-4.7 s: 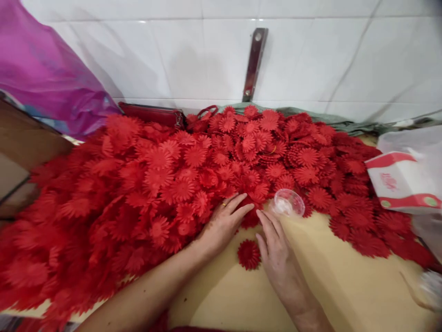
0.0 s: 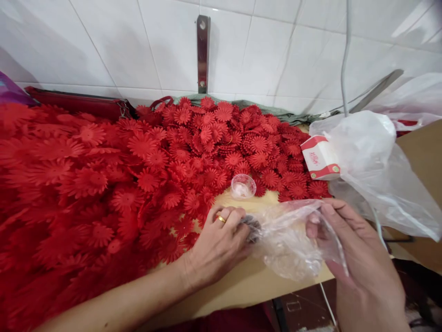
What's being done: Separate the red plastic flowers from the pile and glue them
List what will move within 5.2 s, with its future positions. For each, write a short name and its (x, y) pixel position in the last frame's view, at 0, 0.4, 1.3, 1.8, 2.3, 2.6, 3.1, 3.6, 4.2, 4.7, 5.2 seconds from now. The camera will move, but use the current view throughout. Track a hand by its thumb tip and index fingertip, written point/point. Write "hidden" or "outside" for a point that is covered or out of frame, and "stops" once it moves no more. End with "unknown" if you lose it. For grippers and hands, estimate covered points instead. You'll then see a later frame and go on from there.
glue cup in clear plastic bag: (261, 234) (254, 238) (247, 244) (249, 234) (251, 233) (252, 233) (273, 237) (279, 229) stops
left hand: (254, 249)/(244, 235) (219, 231)/(226, 224) (221, 224)/(228, 225) (230, 226)/(232, 221) (238, 233)/(254, 225) (239, 227)/(252, 218) (259, 242)/(278, 220) (197, 241)/(205, 228) (189, 254)/(202, 241) (190, 239)/(197, 231) (165, 213)/(172, 207)
right hand: (318, 207)/(314, 211) (326, 218)/(324, 216) (292, 256)/(288, 268) (276, 245)/(272, 237) (263, 261)/(253, 251) (263, 279)/(261, 268) (299, 234)/(297, 217) (241, 257)/(238, 237) (242, 250)/(234, 239) (197, 218)/(184, 216) (244, 216)/(241, 207)

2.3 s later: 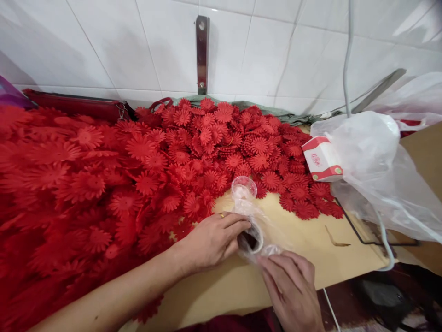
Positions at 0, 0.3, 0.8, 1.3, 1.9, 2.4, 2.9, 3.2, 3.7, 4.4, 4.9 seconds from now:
glue cup in clear plastic bag: (251, 240) (253, 240) (275, 242) (281, 238) stops
left hand: (239, 237)/(255, 229) (240, 230)/(253, 221) (261, 247)/(280, 224) (197, 245)/(204, 232) (188, 259)/(202, 246) (189, 243)/(197, 234) (164, 217)/(171, 210) (166, 239)/(164, 218) (144, 200)/(140, 207) (138, 184)/(136, 180) (113, 184)/(114, 173)
right hand: (265, 266)/(254, 256) (265, 285)/(262, 273) (301, 238)/(299, 220) (242, 261)/(239, 241) (243, 254)/(235, 242) (196, 222)/(183, 219) (244, 219)/(241, 211) (215, 237)/(209, 233) (199, 228)/(191, 222) (167, 204)/(154, 186) (165, 237)/(161, 224)

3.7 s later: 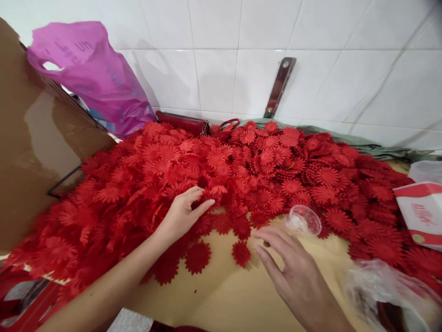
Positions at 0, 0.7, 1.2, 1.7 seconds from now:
left hand: (214, 200)/(208, 205) (218, 188)/(214, 184) (202, 183)/(205, 175) (204, 208)/(210, 203)
right hand: (260, 243)/(251, 235) (230, 210)/(224, 191) (219, 238)/(218, 225) (218, 222)/(224, 220)

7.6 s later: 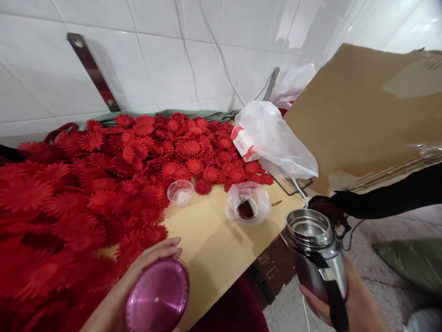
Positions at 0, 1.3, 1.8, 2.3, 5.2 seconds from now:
steel and purple thermos: (316, 258) (291, 234) (292, 234) (291, 233) (290, 168)
purple thermos lid: hidden (159, 259) (158, 255) (169, 248) (322, 144)
right hand: (303, 279)/(318, 250) (295, 254)/(299, 222) (297, 254)/(302, 223) (297, 251)/(301, 221) (272, 178)/(291, 166)

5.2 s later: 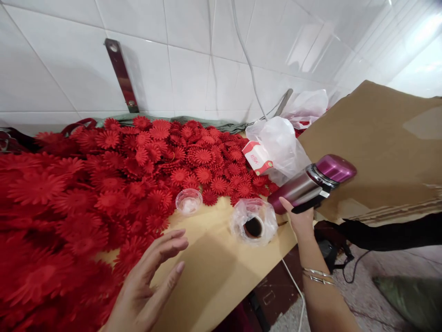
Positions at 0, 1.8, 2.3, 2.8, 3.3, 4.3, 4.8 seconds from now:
glue cup in clear plastic bag: (253, 224) (253, 224) (253, 224) (255, 236) (258, 238) (230, 243) (230, 243)
left hand: (180, 262)/(186, 246) (190, 267)/(197, 251) (151, 276)/(162, 264) (160, 262)/(169, 253) (159, 259)/(168, 251) (148, 265)/(160, 254) (149, 270)/(157, 258)
right hand: (281, 197)/(301, 186) (271, 298)/(265, 282) (268, 257)/(267, 242) (271, 234)/(273, 232) (276, 225)/(275, 223) (231, 253)/(237, 238) (179, 249)/(182, 231)

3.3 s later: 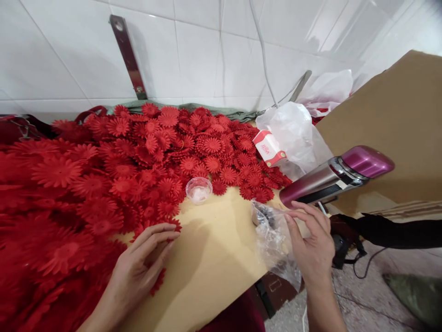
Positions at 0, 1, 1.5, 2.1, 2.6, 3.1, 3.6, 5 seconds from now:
glue cup in clear plastic bag: (269, 229) (244, 231) stops
small clear plastic cup: (199, 190) (199, 190) (199, 190) (199, 190) (199, 190) (200, 195) (206, 185) (205, 189)
red plastic flower: hidden hidden hidden (139, 255) (100, 284) stops
left hand: (171, 243)/(179, 236) (161, 248)/(171, 239) (162, 252)/(169, 242) (145, 250)/(145, 238) (136, 222)/(137, 219) (169, 218)/(172, 202) (167, 196)/(173, 189) (165, 219)/(168, 204)
right hand: (288, 216)/(287, 214) (240, 242)/(246, 227) (190, 235)/(192, 218) (181, 226)/(178, 222) (152, 247)/(154, 227) (191, 199)/(208, 173) (197, 194)/(217, 170) (213, 178)/(212, 182)

